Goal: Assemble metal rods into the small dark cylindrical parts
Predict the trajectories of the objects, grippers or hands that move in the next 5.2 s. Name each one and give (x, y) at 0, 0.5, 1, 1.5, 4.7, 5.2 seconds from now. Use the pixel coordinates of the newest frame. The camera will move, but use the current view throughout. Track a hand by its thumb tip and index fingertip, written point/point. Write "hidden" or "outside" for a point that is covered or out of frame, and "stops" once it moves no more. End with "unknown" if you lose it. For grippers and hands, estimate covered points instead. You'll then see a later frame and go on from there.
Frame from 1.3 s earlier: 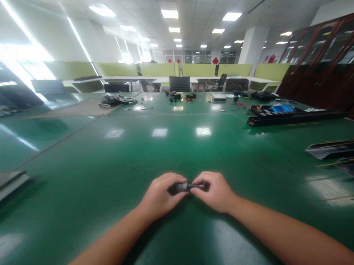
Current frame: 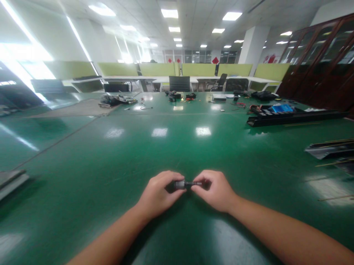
dark cylindrical part with metal rod: (180, 185) (178, 183) (177, 181) (164, 163) (17, 245) (82, 201)
left hand: (183, 190)/(184, 181) (181, 187)/(182, 179) (180, 185)/(181, 177) (169, 167)/(166, 157) unknown
right hand: (194, 187)/(195, 187) (195, 185)/(196, 186) (196, 183)/(196, 184) (201, 170)/(201, 179) (190, 222)/(180, 208) (190, 223)/(181, 208)

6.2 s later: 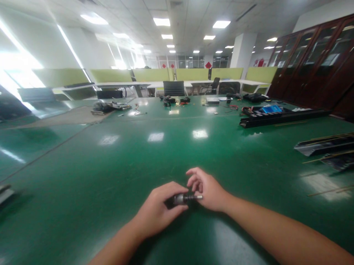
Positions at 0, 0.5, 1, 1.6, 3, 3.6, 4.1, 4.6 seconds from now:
dark cylindrical part with metal rod: (180, 199) (177, 195) (178, 195) (178, 196) (178, 196) (177, 195) (176, 194) (175, 192)
left hand: (186, 205)/(190, 194) (181, 199)/(181, 190) (183, 200)/(183, 192) (183, 201)/(182, 194) (181, 199)/(182, 193) (180, 198)/(181, 191) (180, 198)/(180, 190) (178, 196)/(179, 188)
right hand: (197, 196)/(187, 177) (192, 201)/(186, 186) (192, 199)/(186, 190) (188, 199)/(186, 197) (188, 199)/(187, 197) (188, 197)/(187, 195) stops

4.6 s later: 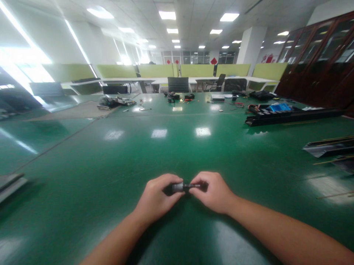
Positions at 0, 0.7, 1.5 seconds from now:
dark cylindrical part with metal rod: (178, 188) (176, 185) (173, 183)
left hand: (181, 191)/(182, 184) (179, 189)/(180, 181) (175, 186)/(176, 179)

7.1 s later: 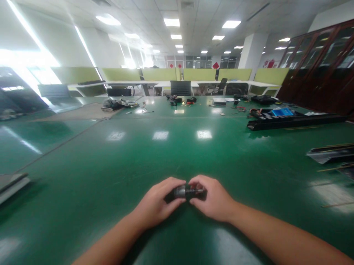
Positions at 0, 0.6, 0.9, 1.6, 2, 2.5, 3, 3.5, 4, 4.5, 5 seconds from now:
left hand: (182, 199)/(187, 187) (184, 205)/(188, 192) (184, 207)/(187, 194) (184, 204)/(187, 193) (184, 204)/(188, 193) (183, 202)/(186, 192) (182, 200)/(185, 190) (181, 198)/(184, 188) (180, 197)/(183, 186) stops
right hand: (194, 201)/(189, 189) (193, 201)/(189, 193) (192, 201)/(189, 198) (193, 201)/(191, 199) (193, 201)/(191, 200) (193, 198)/(193, 198) (193, 197)/(192, 196) (193, 195)/(193, 195) (194, 194)/(193, 193) stops

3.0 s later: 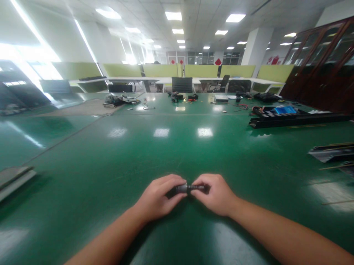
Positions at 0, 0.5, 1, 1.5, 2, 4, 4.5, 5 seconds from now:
dark cylindrical part with metal rod: (182, 188) (180, 186) (179, 185) (178, 184) (177, 183) (98, 172) (76, 189) (27, 227)
left hand: (183, 195)/(186, 185) (182, 193)/(185, 183) (181, 191)/(184, 181) (179, 191)/(183, 181) (179, 189)/(182, 180) (109, 174)/(106, 171) unknown
right hand: (193, 192)/(193, 191) (194, 190)/(194, 190) (195, 189)/(194, 188) (195, 187)/(195, 188) (195, 187)/(195, 186) (192, 190)/(193, 189) (189, 194)/(190, 192) (185, 200)/(180, 198)

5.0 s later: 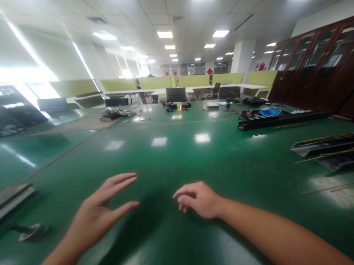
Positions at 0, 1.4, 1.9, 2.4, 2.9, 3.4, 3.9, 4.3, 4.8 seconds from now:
dark cylindrical part with metal rod: (32, 233) (32, 233) (82, 204) (106, 191) (178, 187) (177, 195) stops
right hand: (176, 200)/(172, 200) (176, 203)/(172, 201) (176, 204)/(172, 200) (177, 208)/(175, 199) (193, 194)/(193, 177) (188, 205)/(185, 190) (190, 201)/(186, 198) stops

